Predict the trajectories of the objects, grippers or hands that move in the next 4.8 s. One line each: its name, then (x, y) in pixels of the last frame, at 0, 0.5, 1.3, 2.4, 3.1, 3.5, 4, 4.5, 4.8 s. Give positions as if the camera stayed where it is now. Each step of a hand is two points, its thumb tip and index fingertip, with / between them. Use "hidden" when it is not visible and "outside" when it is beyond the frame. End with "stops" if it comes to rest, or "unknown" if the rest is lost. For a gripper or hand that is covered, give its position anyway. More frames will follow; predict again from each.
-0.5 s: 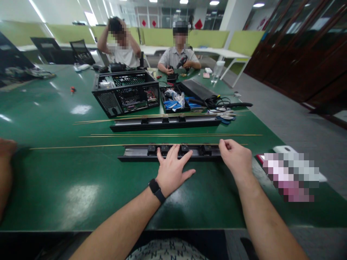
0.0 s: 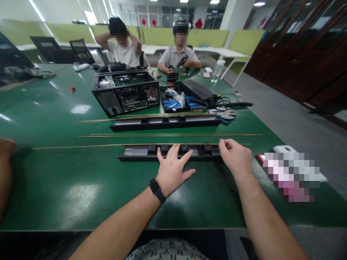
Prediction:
long thin brass rod: (142, 144) (144, 145) (151, 144) (158, 144) stops

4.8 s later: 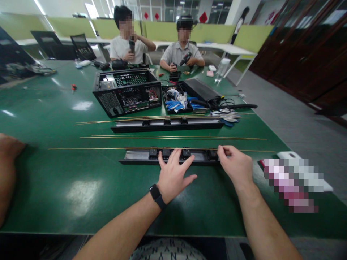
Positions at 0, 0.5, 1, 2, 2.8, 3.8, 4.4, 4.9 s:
long thin brass rod: (158, 149) (158, 149) (157, 147) (155, 147) (160, 147) (165, 147) (167, 147) (169, 147)
right hand: (220, 147)/(219, 149) (219, 148)/(217, 148) (218, 148)/(216, 147) (214, 149)/(211, 146) (220, 147)/(219, 148) (226, 146)/(225, 151) stops

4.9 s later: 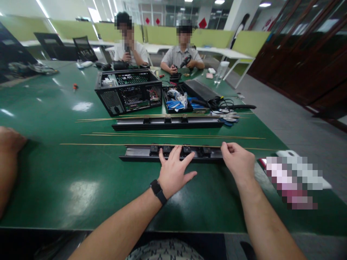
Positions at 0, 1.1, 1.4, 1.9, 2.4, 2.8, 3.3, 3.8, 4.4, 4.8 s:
long thin brass rod: (169, 145) (177, 145) (178, 145) (181, 145) (186, 146) (189, 146) (193, 146) (196, 146) (199, 147) (202, 147)

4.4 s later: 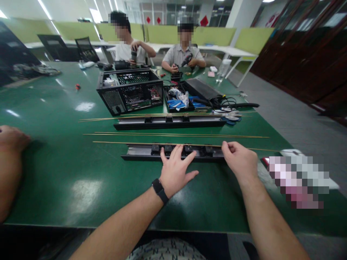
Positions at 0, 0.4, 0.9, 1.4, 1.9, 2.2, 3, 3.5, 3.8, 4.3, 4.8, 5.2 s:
long thin brass rod: (201, 146) (204, 146) (206, 146) (209, 145) (211, 146) (214, 146) (217, 146) (222, 147) (224, 147) (226, 147) (229, 147) (232, 147)

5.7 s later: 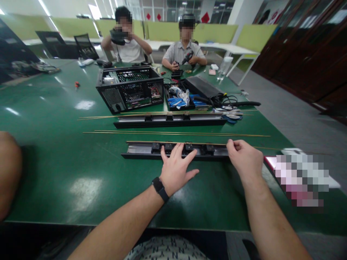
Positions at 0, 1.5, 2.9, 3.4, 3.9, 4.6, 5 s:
long thin brass rod: (236, 146) (240, 146) (246, 147) (249, 147) (250, 146) (254, 146) (258, 147)

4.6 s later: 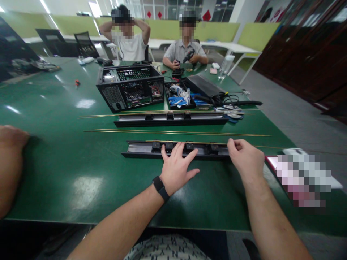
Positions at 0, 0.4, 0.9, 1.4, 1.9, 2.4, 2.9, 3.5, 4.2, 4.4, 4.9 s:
right hand: (230, 140)/(230, 145) (234, 140)/(233, 145) (229, 140)/(229, 145) (228, 140)/(228, 145) (226, 141)/(226, 145) (224, 142)/(223, 145) (222, 142)/(221, 144) (229, 141)/(228, 146) (234, 141)/(233, 146) stops

